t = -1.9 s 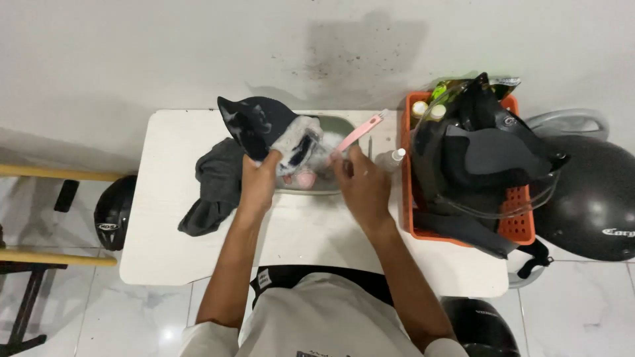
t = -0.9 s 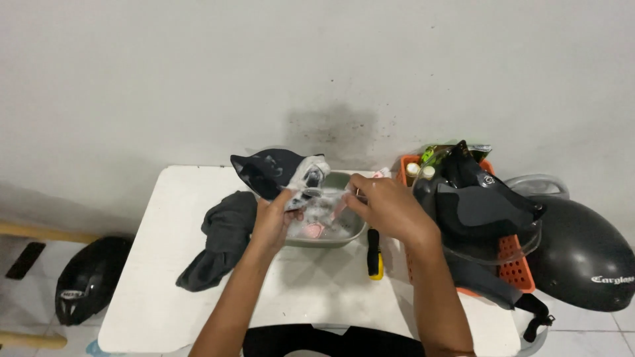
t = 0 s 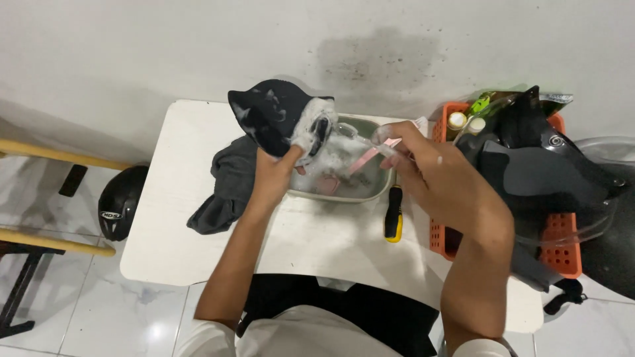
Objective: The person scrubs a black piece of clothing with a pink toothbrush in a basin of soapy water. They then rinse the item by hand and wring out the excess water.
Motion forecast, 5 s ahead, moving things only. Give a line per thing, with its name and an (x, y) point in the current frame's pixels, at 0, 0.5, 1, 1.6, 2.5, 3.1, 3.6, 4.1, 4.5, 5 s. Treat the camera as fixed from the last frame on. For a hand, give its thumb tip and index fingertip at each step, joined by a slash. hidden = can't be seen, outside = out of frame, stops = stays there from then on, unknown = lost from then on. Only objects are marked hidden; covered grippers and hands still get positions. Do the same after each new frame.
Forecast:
black helmet cheek pad: (282, 119) (278, 119) (301, 90) (269, 114) (292, 125) (292, 124) (302, 130) (307, 129) (307, 130) (303, 134)
clear toothbrush: (371, 145) (349, 134) (322, 161) (352, 164) (343, 169) (343, 168) (329, 174) (343, 163) (336, 168) (351, 159)
left hand: (303, 146)/(307, 142) (300, 141)/(305, 141) (298, 117)/(301, 122) (294, 143)/(294, 120) (301, 152)/(302, 169) (298, 148)/(301, 163) (303, 158)/(304, 171) (304, 164)/(299, 175) (307, 164)/(300, 174) (302, 161)/(299, 175)
right hand: (396, 162)/(384, 141) (363, 144)/(369, 140) (333, 173)/(337, 182) (367, 177)/(371, 178) (349, 180)/(366, 192) (351, 179)/(368, 191) (342, 181)/(357, 198) (350, 170)/(365, 185) (336, 174)/(354, 190) (365, 168)/(376, 184)

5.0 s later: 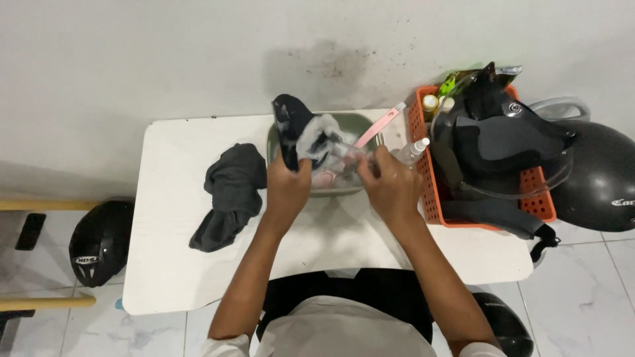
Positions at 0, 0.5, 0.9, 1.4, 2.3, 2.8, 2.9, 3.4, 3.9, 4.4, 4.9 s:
black helmet cheek pad: (302, 133) (281, 125) (270, 133) (285, 133) (288, 128) (292, 130) (293, 133) (289, 136) (268, 130) (282, 127) (291, 126)
clear toothbrush: (349, 150) (344, 156) (340, 161) (346, 150) (343, 149) (342, 155) (355, 144) (352, 153) (349, 162) (332, 168) (341, 158)
left hand: (304, 159)/(304, 172) (289, 154)/(285, 167) (287, 158)/(284, 172) (295, 161)/(303, 171) (292, 155)/(295, 162) (293, 159)/(291, 172) (293, 165)/(292, 177) (298, 166)/(293, 174) (284, 158)/(283, 168) (295, 148)/(303, 157) (303, 155)/(312, 167)
right hand: (364, 156)/(377, 169) (337, 156)/(337, 156) (360, 170)/(358, 166) (356, 158)/(362, 164) (356, 156)/(364, 166) (352, 163)/(360, 173) (368, 153)/(376, 163) (323, 157)/(324, 152) (360, 166)/(367, 168) (339, 176)/(347, 187) (348, 167)/(355, 174)

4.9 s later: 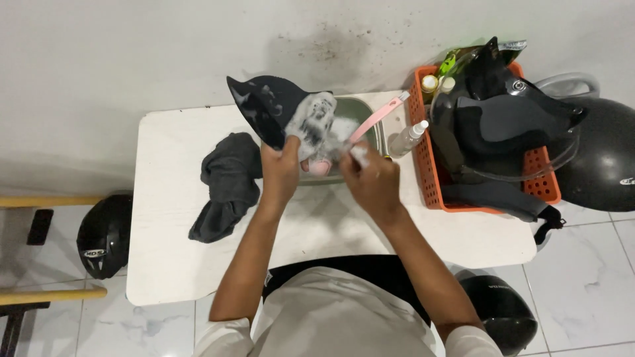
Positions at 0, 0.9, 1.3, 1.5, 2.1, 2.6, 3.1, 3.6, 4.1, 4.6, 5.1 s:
black helmet cheek pad: (283, 113) (288, 118) (277, 119) (283, 121) (277, 115) (275, 118) (253, 118) (271, 114) (274, 107) (283, 109) (278, 105)
clear toothbrush: (336, 145) (348, 131) (320, 159) (337, 138) (323, 152) (336, 132) (338, 139) (340, 147) (330, 143) (326, 148) (336, 133)
left hand: (297, 143)/(306, 154) (298, 146)/(304, 149) (292, 151)/(299, 165) (302, 154)/(300, 167) (297, 153)/(295, 163) (288, 149)/(293, 152) (279, 130)/(279, 130) (286, 129)/(284, 139) (300, 126)/(292, 119) (295, 140)/(290, 121) (289, 139)/(293, 137)
right hand: (344, 153)/(351, 161) (352, 143)/(359, 151) (331, 166)/(339, 179) (340, 146)/(347, 153) (326, 156)/(334, 159) (347, 140)/(357, 147) (330, 135)/(327, 138) (346, 160)/(359, 163) (345, 162)/(342, 154) (344, 162)/(339, 151) (337, 147)/(345, 143)

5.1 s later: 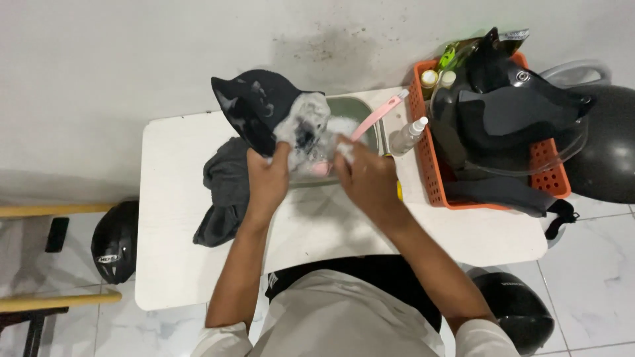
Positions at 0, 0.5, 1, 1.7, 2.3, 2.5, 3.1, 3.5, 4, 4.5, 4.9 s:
black helmet cheek pad: (273, 113) (279, 122) (289, 123) (285, 102) (261, 98) (264, 105) (273, 118) (271, 115) (287, 106) (309, 91) (311, 82)
clear toothbrush: (331, 139) (341, 137) (339, 140) (347, 145) (334, 152) (351, 152) (330, 140) (324, 154) (343, 143) (374, 151) (323, 147)
left hand: (285, 147)/(289, 144) (293, 148)/(300, 156) (291, 152)/(294, 164) (275, 123)/(270, 146) (260, 103)/(227, 132) (262, 110)/(273, 120) (304, 147)/(296, 126) (295, 146)/(291, 129) (300, 139)/(300, 125) (298, 116)/(301, 116) (308, 118)/(313, 110)
right hand: (333, 153)/(341, 148) (348, 148)/(350, 146) (342, 152)/(345, 143) (356, 149)/(364, 152) (340, 154)/(352, 162) (365, 161)/(371, 160) (343, 151)/(342, 148) (335, 165)/(335, 160) (355, 152)/(356, 157) (384, 166)/(387, 183) (332, 168)/(337, 160)

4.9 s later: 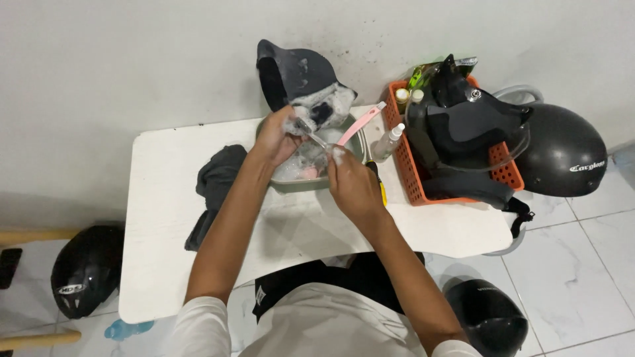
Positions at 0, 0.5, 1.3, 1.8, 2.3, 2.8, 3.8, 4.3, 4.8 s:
black helmet cheek pad: (305, 86) (304, 96) (296, 90) (297, 89) (295, 88) (290, 85) (297, 71) (290, 75) (292, 78)
clear toothbrush: (319, 140) (337, 136) (339, 130) (331, 137) (332, 129) (343, 122) (348, 116) (346, 135) (349, 131)
left hand: (302, 118)/(306, 111) (303, 128)/(302, 119) (302, 117)/(304, 108) (304, 119)/(303, 109) (304, 122)/(305, 119) (301, 117)/(308, 119) (291, 78)/(304, 100) (279, 80)/(297, 104) (280, 85)/(293, 110)
right hand: (327, 157)/(330, 152) (343, 152)/(346, 140) (345, 149)/(354, 153) (337, 150)/(340, 143) (338, 143)/(339, 140) (352, 138)/(354, 131) (363, 129)/(366, 147) (355, 148)/(365, 154) (310, 152)/(318, 147)

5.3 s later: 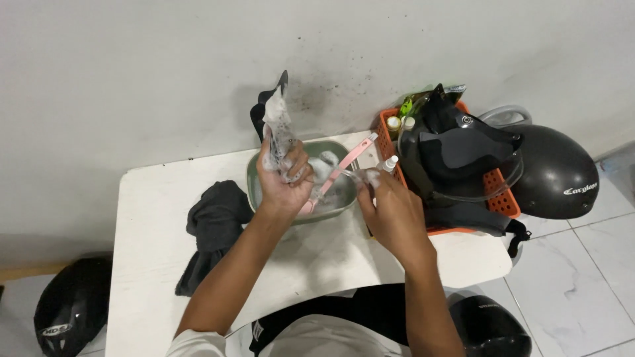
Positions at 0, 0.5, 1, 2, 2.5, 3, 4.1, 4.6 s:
black helmet cheek pad: (274, 122) (292, 124) (295, 124) (293, 119) (295, 123) (297, 137) (261, 148) (249, 151)
clear toothbrush: (346, 172) (341, 177) (369, 155) (353, 176) (347, 183) (337, 186) (317, 166) (314, 175)
left hand: (266, 130)/(280, 155) (282, 132)/(300, 158) (293, 138)/(308, 141) (289, 122)/(290, 121) (297, 150)/(293, 159) (303, 165)/(311, 183) (269, 176)/(277, 194) (259, 168)/(255, 150)
right hand: (357, 184)/(365, 191) (349, 193)/(354, 191) (388, 184)/(391, 175) (314, 174)/(320, 184) (354, 192)/(361, 194) (350, 196)/(350, 200) (327, 179)/(329, 178) (327, 179)/(328, 180)

